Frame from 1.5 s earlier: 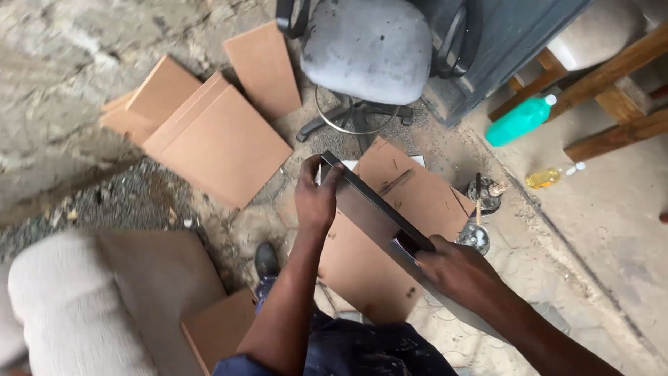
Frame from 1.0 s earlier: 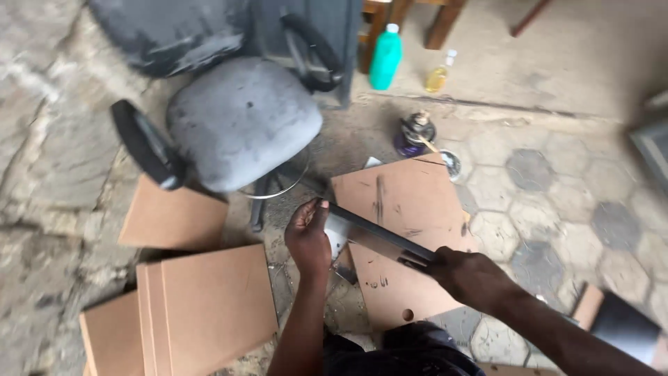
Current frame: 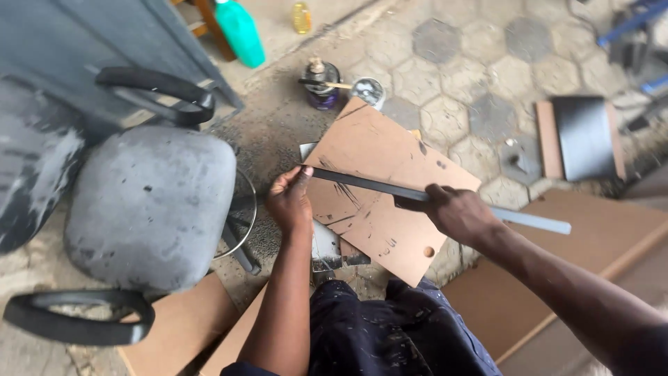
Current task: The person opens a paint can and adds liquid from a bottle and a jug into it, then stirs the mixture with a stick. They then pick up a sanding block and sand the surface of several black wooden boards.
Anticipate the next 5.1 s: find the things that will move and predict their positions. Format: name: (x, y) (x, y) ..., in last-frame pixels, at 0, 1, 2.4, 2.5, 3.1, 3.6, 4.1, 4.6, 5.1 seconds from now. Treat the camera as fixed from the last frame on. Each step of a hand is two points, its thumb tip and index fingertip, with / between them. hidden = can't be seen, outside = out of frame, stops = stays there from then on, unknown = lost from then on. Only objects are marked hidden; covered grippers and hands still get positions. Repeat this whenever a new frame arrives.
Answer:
black wooden board with two hinge holes: (417, 196) (382, 210) stops
dark gray folded sandpaper: (409, 204) (382, 269) (573, 323) (596, 331) outside outside outside (589, 143) (590, 137)
left hand: (311, 168)/(301, 168) (315, 238)/(330, 240) (546, 292)/(537, 288) (573, 299)/(564, 295) (644, 190)/(625, 199) outside outside (595, 138)/(580, 137) (591, 133)/(587, 135)
right hand: (421, 205)/(422, 206) (393, 284)/(390, 283) (597, 320)/(600, 327) (623, 326)/(624, 335) outside outside outside (589, 163)/(582, 177) (587, 164)/(578, 177)

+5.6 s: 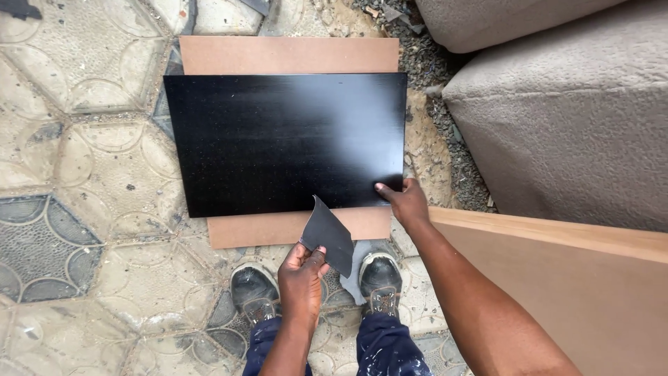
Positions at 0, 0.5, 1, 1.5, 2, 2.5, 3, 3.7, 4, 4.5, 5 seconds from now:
black wooden board with two hinge holes: (289, 143) (287, 144) (288, 152) (256, 230) outside outside hidden outside outside outside outside
dark gray folded sandpaper: (328, 235) (327, 254) (342, 276) outside outside hidden hidden hidden hidden hidden outside
left hand: (323, 249)/(322, 244) (324, 266)/(316, 257) (328, 293)/(326, 282) outside outside outside unknown
right hand: (378, 184)/(396, 182) (366, 184)/(407, 174) (371, 200)/(396, 189) (327, 356)/(334, 338) outside unknown

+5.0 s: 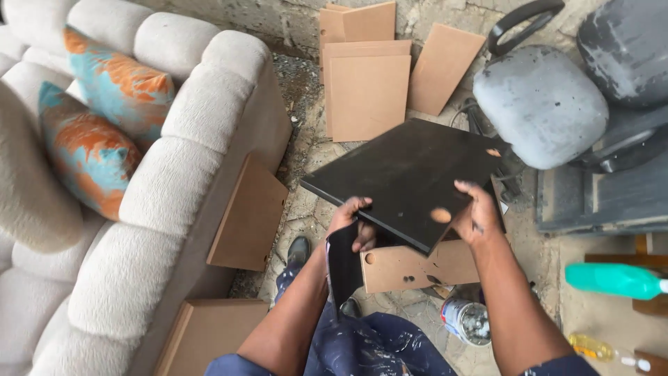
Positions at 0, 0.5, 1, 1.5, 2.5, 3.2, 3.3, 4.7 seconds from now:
black wooden board with two hinge holes: (409, 180) (327, 66) (320, 82) (342, 80) (369, 63) (352, 45) (349, 39) (349, 39)
dark gray folded sandpaper: (343, 266) (316, 182) (287, 160) (298, 119) (317, 92) (325, 80) (324, 80) outside
left hand: (364, 209)/(369, 200) (341, 128)/(347, 122) (289, 105)/(292, 115) (317, 99)/(320, 100) (321, 78)/(328, 89) (318, 71)/(317, 71) (315, 71)/(314, 72) outside
right hand: (451, 179)/(445, 178) (378, 107)/(381, 114) (377, 115)/(374, 119) (380, 116)/(377, 115) (383, 78)/(396, 82) (365, 53)/(370, 50) (359, 54)/(367, 50) outside

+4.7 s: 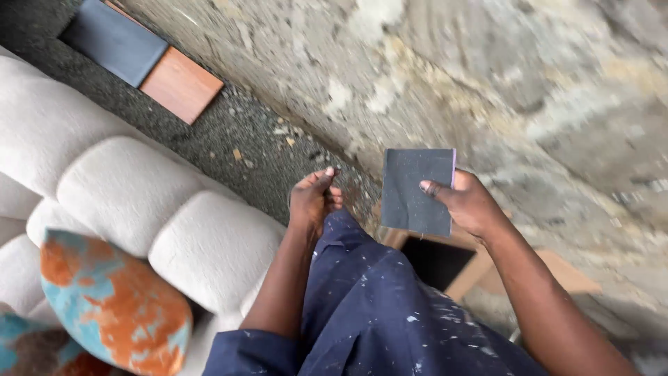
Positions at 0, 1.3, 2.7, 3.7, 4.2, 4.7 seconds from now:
black wooden board with two hinge holes: (113, 42) (113, 42) (98, 28) (109, 43) (106, 40) (105, 36)
dark gray folded sandpaper: (419, 191) outside (148, 42) (168, 58) (158, 74) (160, 76)
left hand: (333, 171)/(336, 174) (119, 7)/(118, 7) (121, 60)/(120, 75) (137, 69)/(130, 84) (127, 64)/(129, 81) (123, 60)/(129, 72)
right hand: (421, 183)/(418, 185) outside (144, 39)/(147, 40) (164, 50)/(168, 50) (157, 74)/(161, 75) (159, 76)/(164, 78)

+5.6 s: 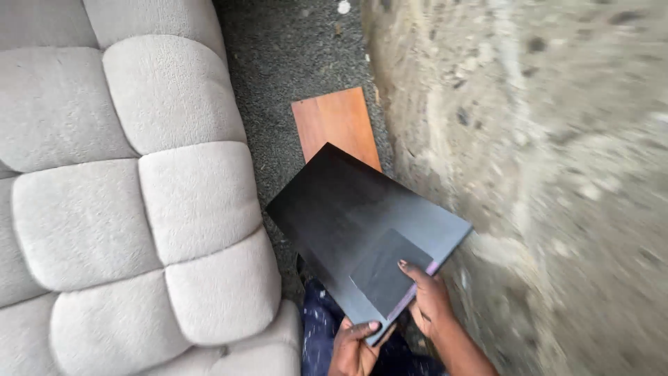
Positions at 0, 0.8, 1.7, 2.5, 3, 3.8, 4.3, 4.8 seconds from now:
black wooden board with two hinge holes: (360, 232) outside outside outside outside outside outside outside
dark gray folded sandpaper: (390, 274) outside hidden hidden outside outside outside outside
left hand: (379, 323)/(368, 295) outside outside outside outside outside outside outside
right hand: (402, 264)/(404, 253) outside outside outside outside outside outside outside

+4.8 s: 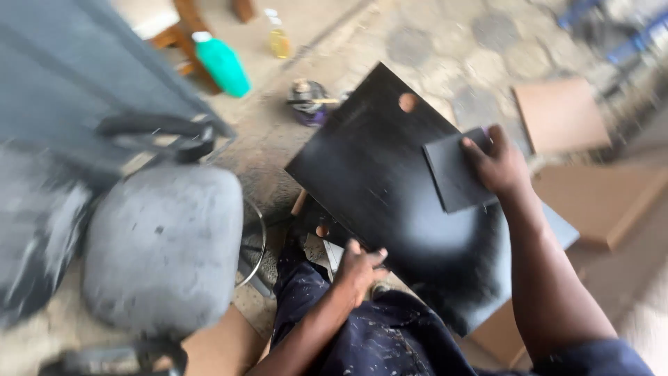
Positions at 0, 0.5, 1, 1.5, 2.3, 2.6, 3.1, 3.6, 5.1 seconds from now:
black wooden board with two hinge holes: (423, 196) (399, 191) (395, 242) (356, 215) (237, 209) (237, 209) (266, 205) (250, 198) (260, 197)
dark gray folded sandpaper: (459, 170) (453, 177) (445, 245) (385, 206) (246, 205) (247, 228) outside (272, 298) (292, 284)
left hand: (386, 249)/(366, 246) (342, 210)/(340, 206) (343, 172)/(337, 183) (324, 125)/(318, 133) (253, 148)/(257, 148) (255, 203)/(269, 195) (276, 255)/(294, 240) (257, 225)/(274, 214) (275, 266)/(274, 238)
right hand: (466, 143)/(485, 146) (473, 151)/(488, 167) (471, 225)/(477, 242) (404, 191)/(415, 207) (256, 205)/(268, 217) (259, 236)/(258, 247) outside (273, 290)/(293, 294) (276, 292)/(297, 289)

